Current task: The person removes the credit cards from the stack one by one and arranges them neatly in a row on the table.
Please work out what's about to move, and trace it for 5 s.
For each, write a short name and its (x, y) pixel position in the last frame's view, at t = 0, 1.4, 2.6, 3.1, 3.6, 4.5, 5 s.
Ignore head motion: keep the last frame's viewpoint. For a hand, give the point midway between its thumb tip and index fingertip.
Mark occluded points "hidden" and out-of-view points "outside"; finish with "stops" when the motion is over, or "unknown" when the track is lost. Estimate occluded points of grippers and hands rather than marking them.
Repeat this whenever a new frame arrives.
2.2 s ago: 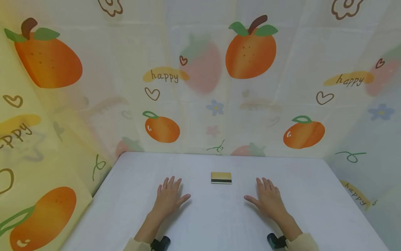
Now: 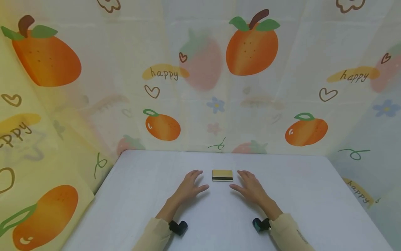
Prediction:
gold card with black stripe: (222, 175) (222, 175) (222, 174) (223, 174) (222, 175) (217, 179) (207, 185)
left hand: (202, 179) (212, 174) (213, 175) (213, 175) (213, 176) (208, 180) (198, 186)
right hand: (230, 178) (223, 175) (224, 176) (224, 176) (224, 176) (219, 181) (210, 187)

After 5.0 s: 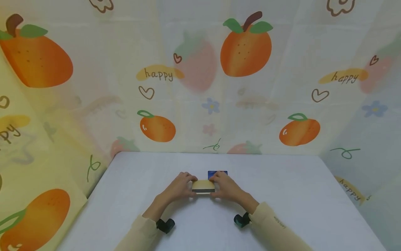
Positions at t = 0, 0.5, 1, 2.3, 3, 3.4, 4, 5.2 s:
gold card with black stripe: (203, 186) (188, 196) (172, 199) (147, 204) stops
left hand: (193, 188) (179, 197) (164, 200) (139, 205) (139, 204) (140, 203) (150, 189) (193, 181)
right hand: (206, 188) (191, 196) (176, 200) (151, 204) (152, 204) (152, 202) (163, 195) (211, 177)

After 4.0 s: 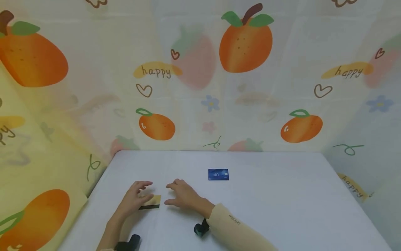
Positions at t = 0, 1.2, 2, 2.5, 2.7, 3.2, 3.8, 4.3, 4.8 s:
left hand: (150, 188) (193, 179) (203, 174) (206, 175) stops
right hand: (162, 194) (211, 175) (219, 173) stops

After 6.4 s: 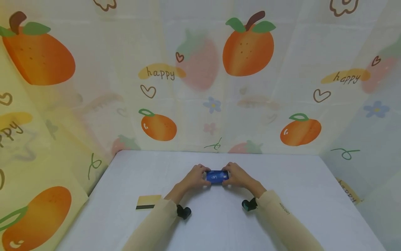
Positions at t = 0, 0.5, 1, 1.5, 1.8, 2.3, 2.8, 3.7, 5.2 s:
blue credit card: (217, 176) (217, 177) (214, 181) (209, 181) (206, 183) (197, 186) (191, 189) (179, 198) (174, 202)
left hand: (207, 176) (206, 178) (203, 181) (199, 183) (195, 184) (187, 186) (181, 190) (168, 198) (162, 203)
right hand: (218, 177) (217, 178) (215, 181) (211, 182) (207, 182) (199, 185) (193, 189) (181, 197) (174, 202)

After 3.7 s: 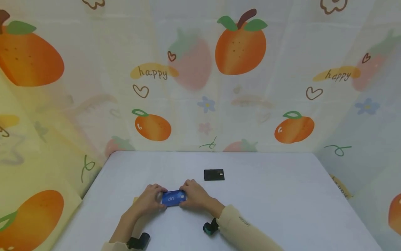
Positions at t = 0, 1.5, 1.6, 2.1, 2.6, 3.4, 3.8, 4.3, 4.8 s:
blue credit card: (174, 198) (168, 203) stops
left hand: (163, 199) (157, 203) (157, 203) (157, 203) (159, 199) (179, 183) (187, 177) (196, 173) (202, 174)
right hand: (176, 197) (169, 202) (169, 202) (169, 202) (172, 199) (194, 181) (205, 176) (214, 173) (216, 173)

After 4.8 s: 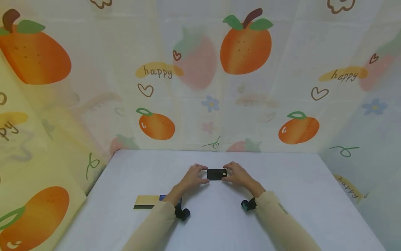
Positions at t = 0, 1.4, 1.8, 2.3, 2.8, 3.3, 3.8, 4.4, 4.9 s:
right hand: (219, 173) (219, 175) (218, 175) (218, 175) (218, 174) (218, 173) (217, 173) (218, 176) (215, 180)

